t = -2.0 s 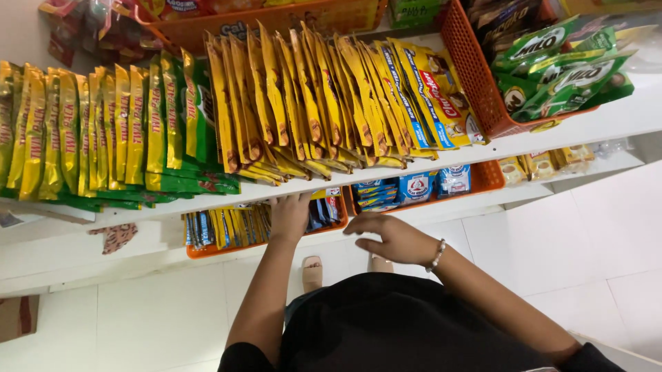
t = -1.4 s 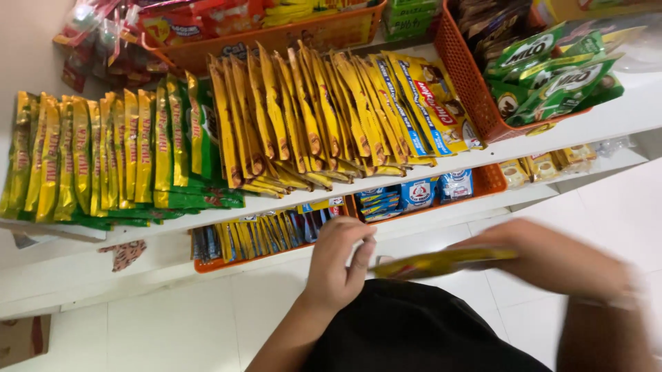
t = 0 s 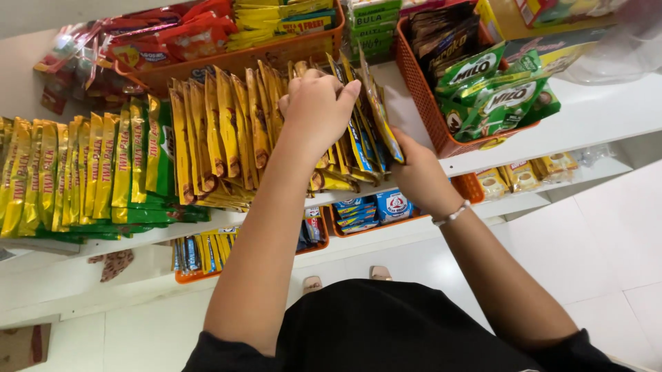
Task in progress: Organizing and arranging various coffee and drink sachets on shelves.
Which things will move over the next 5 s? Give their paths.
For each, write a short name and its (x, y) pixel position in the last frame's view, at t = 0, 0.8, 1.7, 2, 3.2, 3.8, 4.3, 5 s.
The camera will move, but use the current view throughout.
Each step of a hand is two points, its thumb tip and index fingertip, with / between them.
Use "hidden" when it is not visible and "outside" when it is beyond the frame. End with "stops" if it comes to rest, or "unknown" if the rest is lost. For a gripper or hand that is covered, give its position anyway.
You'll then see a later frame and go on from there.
yellow Champion sachet: hidden hidden (307, 219) (312, 294) (385, 117) stops
yellow Champion sachet: hidden hidden hidden hidden hidden hidden (256, 226) (260, 297)
left hand: (357, 86)/(342, 98) (349, 144)/(336, 114) (302, 211)/(294, 201) (308, 277)/(300, 278) (344, 285)/(333, 266) (254, 191)/(237, 182) (237, 204)/(235, 199) (213, 320)/(199, 323)
right hand: (393, 164)/(382, 124) (379, 121)/(375, 104) (395, 124)/(394, 119) (397, 129)/(390, 127) (393, 134)/(384, 112) (396, 114)/(387, 102) (394, 119)/(388, 105) (399, 127)/(392, 120)

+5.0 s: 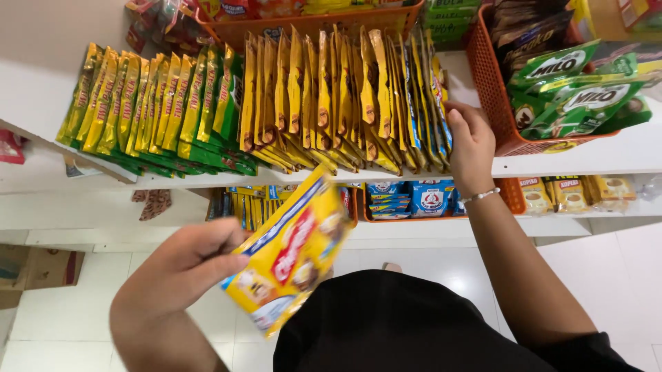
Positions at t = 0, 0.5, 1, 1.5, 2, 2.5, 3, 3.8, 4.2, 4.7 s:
yellow Champion sachet: (290, 250) (469, 111) (454, 78) (451, 96) (451, 96) (451, 96) hidden hidden hidden hidden
yellow Champion sachet: hidden (279, 189) (279, 189) (279, 189) (293, 190) (272, 241) (460, 92) (455, 90) (451, 85) (451, 85)
left hand: (242, 262)/(229, 262) (460, 101)/(457, 81) (475, 115)/(457, 101) (318, 230)/(322, 232) (287, 178)/(277, 174) (268, 238)/(268, 235) (411, 119)/(384, 128) (454, 70)/(425, 97) (333, 206)/(320, 228) (267, 206)/(264, 207)
right hand: (454, 114)/(448, 106) (482, 142)/(469, 125) (472, 125)/(458, 121) (453, 112)/(458, 99) (465, 108)/(456, 89) (461, 116)/(455, 97) (453, 119)/(445, 105) (478, 136)/(475, 107) (464, 127)/(462, 105) (464, 107)/(463, 97)

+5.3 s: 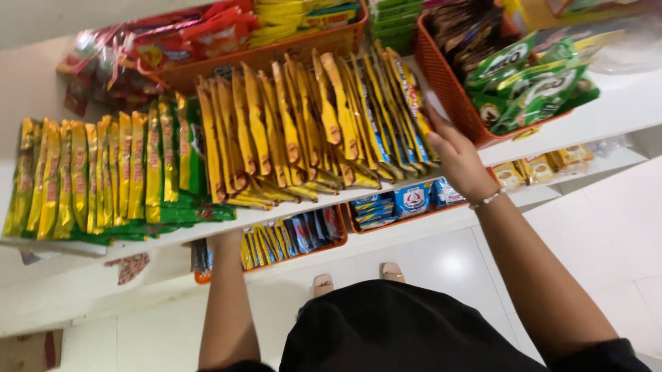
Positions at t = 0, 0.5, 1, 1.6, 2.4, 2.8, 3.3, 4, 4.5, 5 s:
yellow Champion sachet: hidden (245, 236) (315, 301) (414, 99) (426, 100) (419, 97) (419, 97) (419, 97) hidden hidden
yellow Champion sachet: hidden hidden (261, 231) (261, 231) (261, 231) (261, 231) (261, 231) (256, 288) (426, 110) (437, 99)
left hand: (239, 207)/(213, 199) (230, 228)/(226, 223) (237, 304)/(247, 298) (405, 104)/(398, 108) (420, 158)/(439, 131) (422, 165)/(426, 148) (306, 261)/(304, 245) (249, 291)/(253, 280) (397, 143)/(381, 151) (441, 111)/(430, 109)
right hand: (432, 135)/(429, 109) (429, 136)/(428, 113) (431, 144)/(435, 123) (416, 172)/(431, 137) (435, 166)/(454, 131) (422, 154)/(436, 103) (411, 147)/(419, 95) (427, 159)/(440, 123) (437, 178)/(445, 147) (439, 172)/(451, 138)

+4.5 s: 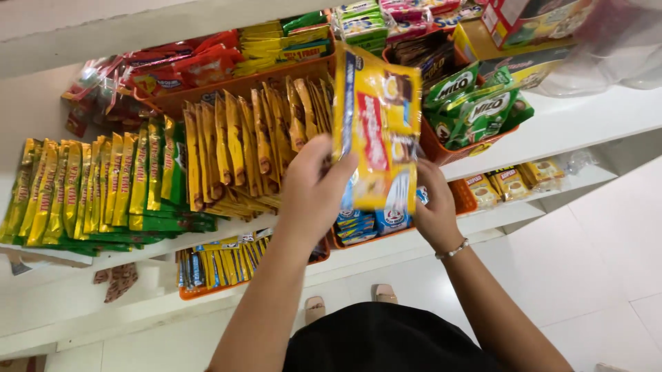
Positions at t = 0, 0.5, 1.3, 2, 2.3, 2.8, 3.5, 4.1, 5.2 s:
yellow Champion sachet: (376, 129) (396, 121) (387, 117) (388, 112) (394, 109) (394, 113) (399, 108) (393, 112) hidden
yellow Champion sachet: hidden hidden hidden hidden hidden hidden (226, 251) (201, 316) (389, 107)
left hand: (354, 158)/(343, 165) (399, 131)/(391, 129) (378, 163)/(382, 161) (304, 112)/(279, 96) (322, 157)/(314, 139) (236, 258)/(246, 256) (203, 242)/(204, 242) (182, 314)/(181, 317) (419, 113)/(394, 97)
right hand: (403, 192)/(408, 163) (405, 187)/(414, 156) (391, 165)/(397, 121) (394, 169)/(382, 123) (400, 164)/(389, 132) (400, 164)/(385, 138) (404, 158)/(390, 138) (402, 158)/(403, 133) (404, 177)/(408, 142)

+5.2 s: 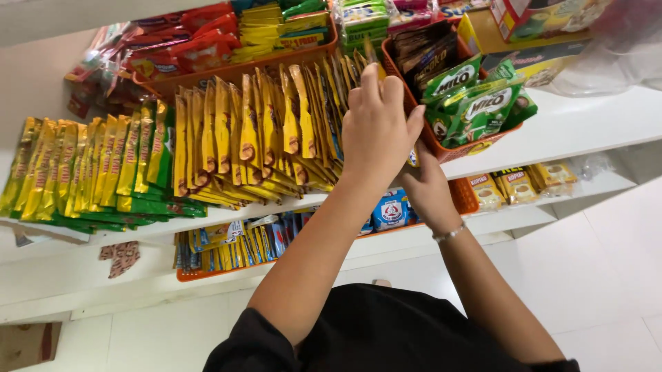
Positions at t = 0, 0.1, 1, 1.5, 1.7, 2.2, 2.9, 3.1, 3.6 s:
row of yellow sachets: (284, 132) (284, 132) (284, 132) (277, 129) (261, 129) (277, 130) (278, 126) (281, 118) (277, 128)
left hand: (418, 110)/(393, 92) (407, 118)/(391, 89) (132, 225)/(120, 228) (89, 224)/(61, 226) (97, 227)/(63, 233) (149, 183)/(93, 160) (295, 83)/(296, 80) (313, 120)/(295, 82) (317, 143)/(298, 106)
right hand: (401, 175)/(409, 139) (402, 187)/(423, 142) (390, 159)/(402, 102) (372, 140)/(374, 103) (356, 135)/(352, 113) (364, 163)/(366, 140) (376, 151)/(377, 118) (387, 130)/(389, 87) (398, 105)/(385, 100)

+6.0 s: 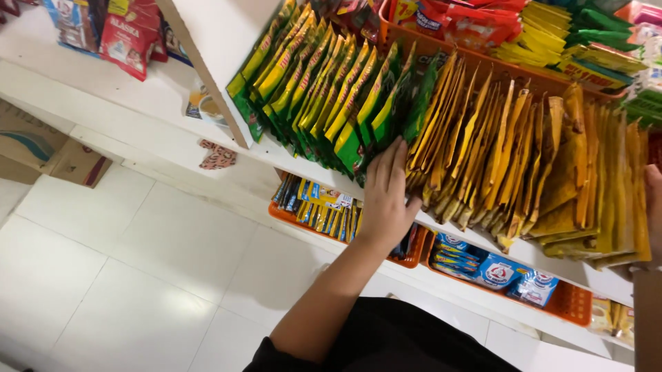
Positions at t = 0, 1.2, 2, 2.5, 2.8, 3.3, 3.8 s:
row of green and yellow Milo twin packs: (326, 98) (357, 75) stops
row of yellow sachets: (528, 165) (517, 156) (481, 146) (506, 150) (499, 152) (509, 147) (483, 144)
left hand: (415, 191)/(403, 145) (544, 248)/(545, 245) (606, 190)/(584, 178) (555, 186)/(537, 183) (546, 197)/(530, 190) (537, 185)/(534, 180) (577, 203)/(631, 141)
right hand: outside/(635, 167) (645, 192)/(610, 181) (605, 191)/(592, 180) (600, 188)/(594, 173) (602, 187)/(594, 173) (607, 195)/(605, 179) (612, 204)/(611, 186)

